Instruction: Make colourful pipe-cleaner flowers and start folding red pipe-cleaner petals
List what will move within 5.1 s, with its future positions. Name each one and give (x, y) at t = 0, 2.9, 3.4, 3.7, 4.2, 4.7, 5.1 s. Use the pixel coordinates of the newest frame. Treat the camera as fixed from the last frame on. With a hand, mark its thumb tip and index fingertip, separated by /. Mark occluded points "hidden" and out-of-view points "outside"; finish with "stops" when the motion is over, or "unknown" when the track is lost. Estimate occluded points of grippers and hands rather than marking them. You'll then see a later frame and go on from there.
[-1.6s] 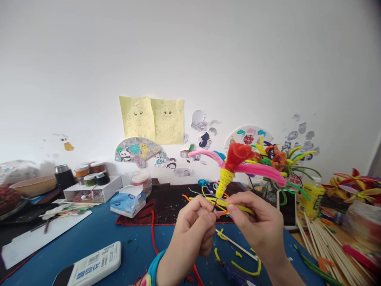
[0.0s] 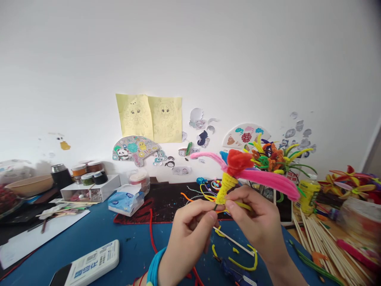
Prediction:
multicoloured pipe-cleaner flower: (231, 175) (251, 208) (244, 198) (245, 191) (232, 176) (229, 176) (227, 176)
long yellow pipe cleaner: (243, 206) hidden hidden (216, 230) (215, 230) (218, 233) (221, 223)
left hand: (218, 211)/(221, 214) (218, 217)/(225, 227) (218, 215)/(228, 230) (218, 210)/(231, 230) (215, 205)/(226, 215) (213, 206)/(222, 213) (210, 206)/(220, 212)

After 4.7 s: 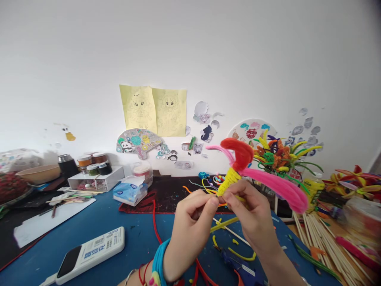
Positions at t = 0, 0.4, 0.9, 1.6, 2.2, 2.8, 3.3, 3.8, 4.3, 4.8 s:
multicoloured pipe-cleaner flower: (236, 170) (234, 170) (242, 175) (248, 178) (257, 185) (255, 183) (233, 165) (229, 166) (225, 161) (224, 163)
long yellow pipe cleaner: (223, 224) (226, 215) (210, 182) (205, 189) (191, 200) (190, 215) (185, 198) (182, 195) (181, 192) (184, 188)
left hand: (219, 198)/(227, 205) (216, 198)/(226, 205) (216, 206)/(225, 202) (216, 209)/(220, 223) (217, 216)/(228, 218) (220, 214)/(231, 199) (214, 198)/(206, 185) (211, 196)/(204, 185) (212, 194)/(205, 186) (216, 192)/(207, 187)
right hand: (225, 194)/(226, 198) (223, 190)/(226, 188) (225, 198)/(220, 193) (221, 200)/(220, 196) (222, 204)/(221, 200) (225, 204)/(219, 199) (219, 197)/(213, 187) (224, 191)/(219, 193) (240, 182)/(237, 199) (217, 196)/(216, 194)

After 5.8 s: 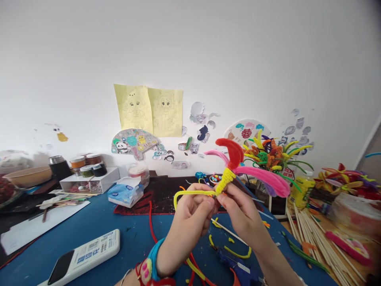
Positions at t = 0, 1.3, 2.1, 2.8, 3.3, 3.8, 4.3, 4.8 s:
multicoloured pipe-cleaner flower: (231, 171) (227, 174) (219, 165) (220, 165) (226, 170) (227, 168) (218, 163) (210, 157)
long yellow pipe cleaner: (185, 193) (161, 226) (192, 237) (202, 233) (206, 221) (217, 209) (227, 197) (224, 190)
left hand: (215, 195)/(209, 193) (199, 193)/(207, 183) (203, 186)/(206, 182) (204, 186)/(206, 182) (211, 189)/(210, 193) (205, 195)/(212, 182) (201, 188)/(206, 180) (202, 181)/(202, 176)
right hand: (218, 192)/(218, 202) (204, 190)/(203, 189) (209, 183)/(208, 186) (213, 184)/(212, 185) (214, 187)/(210, 187) unknown

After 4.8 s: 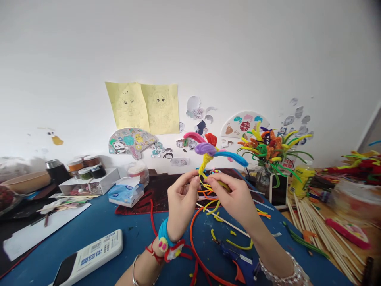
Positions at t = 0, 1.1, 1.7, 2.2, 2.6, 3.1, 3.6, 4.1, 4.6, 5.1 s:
multicoloured pipe-cleaner flower: (207, 153) (206, 155) (207, 152) (207, 154) (205, 152) (202, 153) (205, 158) (187, 153) (177, 154) (166, 167)
long yellow pipe cleaner: (223, 186) (222, 188) (220, 183) (220, 186) (219, 184) (219, 184) (219, 187) (207, 213) (196, 181) (195, 193)
left hand: (199, 178)/(200, 173) (200, 179)/(200, 176) (202, 176)/(201, 170) (200, 178)/(200, 175) (200, 176)/(200, 180) (198, 172)/(200, 172) (203, 176)/(202, 180) (186, 172)/(193, 174) (177, 168)/(182, 170) (178, 180)/(178, 187)
right hand: (209, 180)/(205, 183) (210, 183)/(206, 187) (210, 177)/(206, 181) (208, 180)/(203, 182) (207, 178)/(203, 180) (208, 179)/(203, 182) (208, 181)/(204, 183) (190, 179)/(184, 180) (183, 182)/(184, 192) (182, 194)/(181, 198)

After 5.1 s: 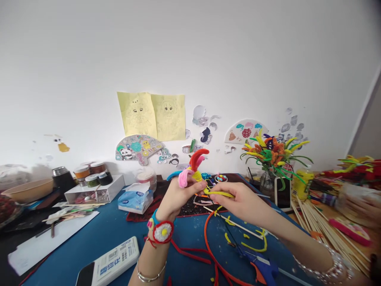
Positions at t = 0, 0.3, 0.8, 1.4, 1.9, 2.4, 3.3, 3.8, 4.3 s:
multicoloured pipe-cleaner flower: (193, 172) (194, 175) (192, 179) (196, 169) (200, 170) (197, 170) (198, 167) (200, 174) (202, 174)
long yellow pipe cleaner: (223, 195) (238, 223) (233, 246) (226, 190) (223, 201) (253, 204) (248, 226) (240, 235) (234, 193)
left hand: (206, 183)/(206, 189) (207, 189)/(208, 190) (203, 196)/(207, 198) (208, 175)/(208, 177) (211, 180)/(212, 183) (212, 177)/(209, 177) (209, 176)/(209, 179) (215, 179)/(213, 189) (218, 187)/(209, 180)
right hand: (211, 195)/(208, 200) (211, 198)/(210, 210) (210, 203)/(215, 216) (217, 186)/(213, 186) (222, 194)/(217, 201) (218, 191)/(215, 201) (222, 193)/(221, 203) (216, 193)/(217, 205) (235, 192)/(242, 209)

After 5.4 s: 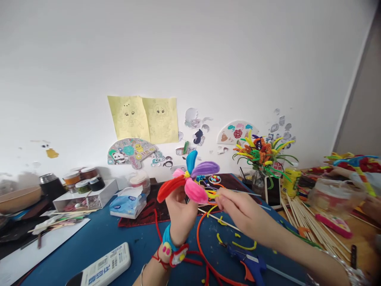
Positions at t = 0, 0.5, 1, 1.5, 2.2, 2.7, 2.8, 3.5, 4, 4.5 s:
multicoloured pipe-cleaner flower: (188, 176) (191, 176) (199, 176) (190, 171) (197, 176) (195, 175) (195, 176) (195, 177) (208, 183) (194, 176)
long yellow pipe cleaner: (215, 195) (241, 204) (217, 201) (215, 206) (227, 196) (218, 207) (215, 207) (225, 204) (220, 218) (229, 201)
left hand: (203, 188)/(195, 183) (204, 183)/(200, 185) (209, 190)/(205, 187) (200, 180)/(199, 182) (208, 187)/(204, 183) (208, 182)/(204, 185) (209, 184)/(205, 185) (208, 185)/(204, 186) (217, 194)/(212, 189) (206, 184)/(203, 185)
right hand: (217, 196)/(225, 212) (209, 203)/(209, 216) (222, 200)/(223, 215) (213, 206)/(211, 218) (231, 197)/(227, 206) (209, 224)/(206, 234) (207, 230)/(202, 239) (230, 207)/(224, 211) (222, 232)/(218, 242) (237, 201)/(235, 210)

